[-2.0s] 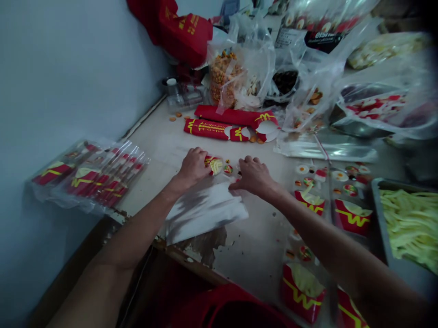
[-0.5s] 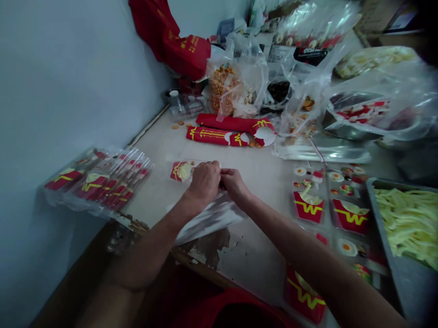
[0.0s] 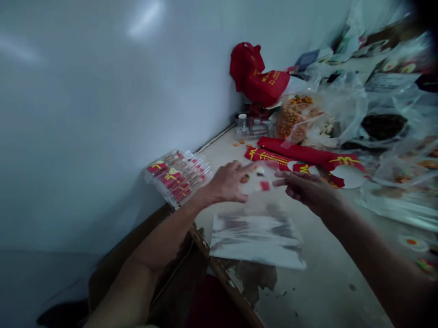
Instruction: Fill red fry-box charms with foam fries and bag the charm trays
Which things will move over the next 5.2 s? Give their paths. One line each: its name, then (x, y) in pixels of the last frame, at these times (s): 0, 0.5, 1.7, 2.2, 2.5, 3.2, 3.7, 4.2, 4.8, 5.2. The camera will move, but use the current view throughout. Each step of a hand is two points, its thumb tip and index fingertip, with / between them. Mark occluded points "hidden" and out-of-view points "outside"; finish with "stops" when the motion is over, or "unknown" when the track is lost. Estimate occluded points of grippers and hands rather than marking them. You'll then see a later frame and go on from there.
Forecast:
charm tray with red fry box: (252, 179) (180, 167) (178, 171) stops
charm tray with red fry box: (421, 255) (421, 255) (381, 231) (362, 199) (341, 205) (323, 230) (305, 207) (315, 209) (324, 215) (332, 222)
clear plastic sleeve bag: (254, 180) (181, 167) stops
clear plastic sleeve bag: hidden (256, 237) (254, 221) (256, 223) (256, 220) (254, 220) (259, 190) (266, 187) (276, 189) (286, 194)
left hand: (244, 195)/(256, 162) (209, 164)/(208, 162) (274, 201)/(263, 197) (282, 212)/(270, 203) (283, 202)/(276, 201) (280, 204)/(279, 196) (282, 189)/(287, 185) (286, 201)/(289, 195) (285, 197)/(289, 192) (298, 202)/(300, 201)
right hand: (285, 173)/(281, 178) (353, 212)/(348, 209) (355, 243)/(360, 207) (325, 211)/(338, 171) (318, 219)/(326, 182) (310, 252)/(298, 210) (280, 216)/(292, 194) (305, 235)/(326, 219) stops

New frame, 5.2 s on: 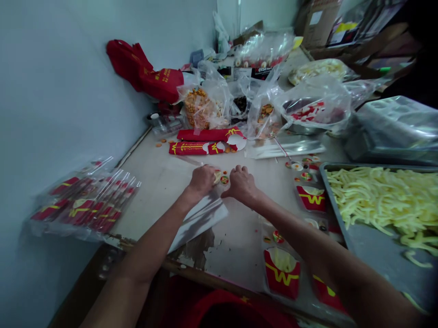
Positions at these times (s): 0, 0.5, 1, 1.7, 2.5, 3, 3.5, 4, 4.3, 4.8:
charm tray with red fry box: (221, 179) (209, 178) (197, 175) (76, 196) hidden hidden hidden hidden hidden hidden
charm tray with red fry box: (281, 260) (281, 260) (281, 260) (281, 260) (281, 260) (271, 247) (249, 228) (236, 172) (238, 175) (231, 189)
clear plastic sleeve bag: (196, 173) (201, 176) (199, 176) (80, 193) hidden hidden hidden hidden hidden hidden
clear plastic sleeve bag: hidden hidden hidden (189, 221) (191, 218) (184, 215) (177, 213) (183, 217) (183, 220) (182, 216)
left hand: (211, 175)/(214, 174) (216, 178)/(217, 179) (215, 179)/(216, 179) (109, 184)/(96, 169) (207, 203)/(199, 196) unknown
right hand: (223, 195)/(230, 178) (218, 195)/(224, 173) (215, 182)/(219, 184) unknown

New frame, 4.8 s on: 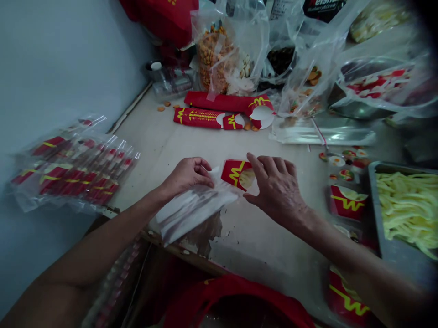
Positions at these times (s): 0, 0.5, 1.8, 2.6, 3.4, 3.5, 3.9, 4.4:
charm tray with red fry box: (250, 178) (242, 186) (220, 190) (217, 190) (208, 179) (211, 185) (191, 188) (161, 155)
clear plastic sleeve bag: (188, 202) (180, 204) (179, 199) (183, 180) (202, 178) (204, 183) (194, 190) (165, 156)
left hand: (215, 187)/(210, 174) (208, 175)/(205, 164) (200, 176)/(200, 164) (204, 179)/(204, 183) (194, 168)/(193, 169) (196, 170)/(196, 172) (221, 185)/(221, 188) (191, 144)/(189, 141)
right hand: (248, 190)/(248, 156) (243, 199)/(232, 167) (213, 202)/(217, 178) (209, 196)/(211, 174) (237, 182)/(243, 169) (242, 190)/(236, 189) (218, 188)/(222, 193) (207, 153)/(208, 153)

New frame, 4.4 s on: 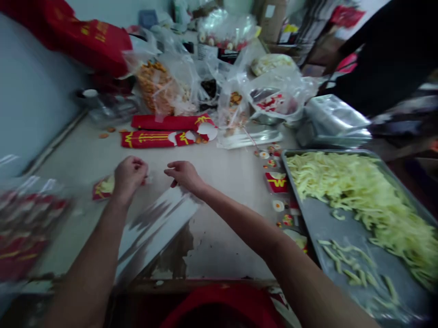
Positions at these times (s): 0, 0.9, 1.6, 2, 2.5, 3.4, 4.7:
charm tray with red fry box: (274, 173) (254, 179) (225, 170) (222, 169) (220, 176) (210, 196) (210, 212)
clear plastic sleeve bag: (154, 230) hidden (152, 222) (159, 230) (181, 243) (155, 238) (164, 226)
right hand: (167, 171)/(169, 172) (257, 192)/(235, 172) (213, 185)/(209, 151) (208, 185)/(205, 148) (209, 189)/(200, 157) (208, 211)/(190, 188) (222, 244)/(225, 212)

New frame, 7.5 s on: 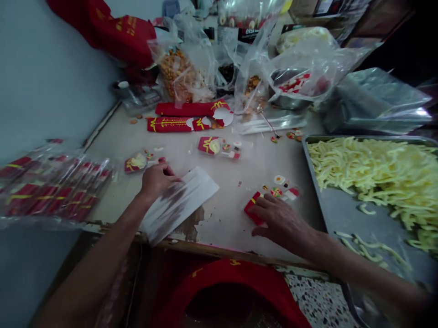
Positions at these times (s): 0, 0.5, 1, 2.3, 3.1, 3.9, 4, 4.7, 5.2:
charm tray with red fry box: (270, 202) (251, 190) (231, 147) (240, 150) (228, 164) (222, 186) (220, 191) (215, 205) (218, 202)
clear plastic sleeve bag: (174, 202) (164, 192) (172, 194) (182, 200) (177, 197) (170, 208) (167, 206) (172, 210) (179, 197)
left hand: (180, 177)/(173, 177) (178, 171)/(174, 174) (190, 169)/(185, 172) (209, 178)/(197, 176) (202, 174)/(196, 166) (199, 187)/(203, 179) (200, 192)/(208, 180) (195, 207)/(197, 193) (197, 192)/(200, 193)
right hand: (258, 228)/(252, 214) (256, 204)/(236, 174) (225, 166)/(225, 130) (234, 167)/(231, 134) (224, 179)/(215, 149) (222, 203)/(206, 174) (219, 208)/(203, 179) (229, 227)/(232, 195) (223, 224)/(232, 198)

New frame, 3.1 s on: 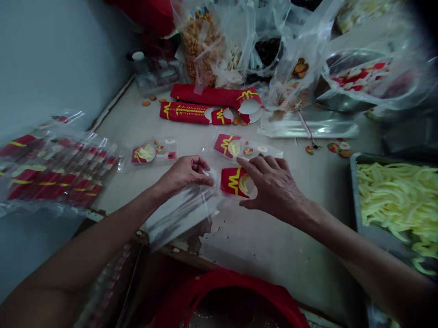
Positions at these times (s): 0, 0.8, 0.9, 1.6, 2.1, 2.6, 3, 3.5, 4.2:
charm tray with red fry box: (252, 182) (237, 204) (236, 211) (227, 219) (229, 217) (227, 217) (229, 215) (226, 224) (191, 203)
clear plastic sleeve bag: (183, 208) (174, 222) (172, 219) (177, 218) (186, 206) (185, 204) (186, 203) (197, 210) (194, 205)
left hand: (216, 185)/(209, 171) (210, 201)/(216, 189) (212, 208)/(222, 192) (202, 219)/(206, 203) (208, 204)/(210, 203) (202, 210)/(208, 196) (203, 199)/(205, 198) (218, 218)/(223, 218) (234, 222)/(236, 216)
right hand: (242, 195)/(237, 157) (234, 221)/(221, 186) (230, 226)/(217, 192) (237, 246)/(248, 212) (232, 243)/(247, 216) (235, 241)/(248, 214) (235, 239)/(247, 215) (226, 244)/(242, 213) (228, 210)/(232, 219)

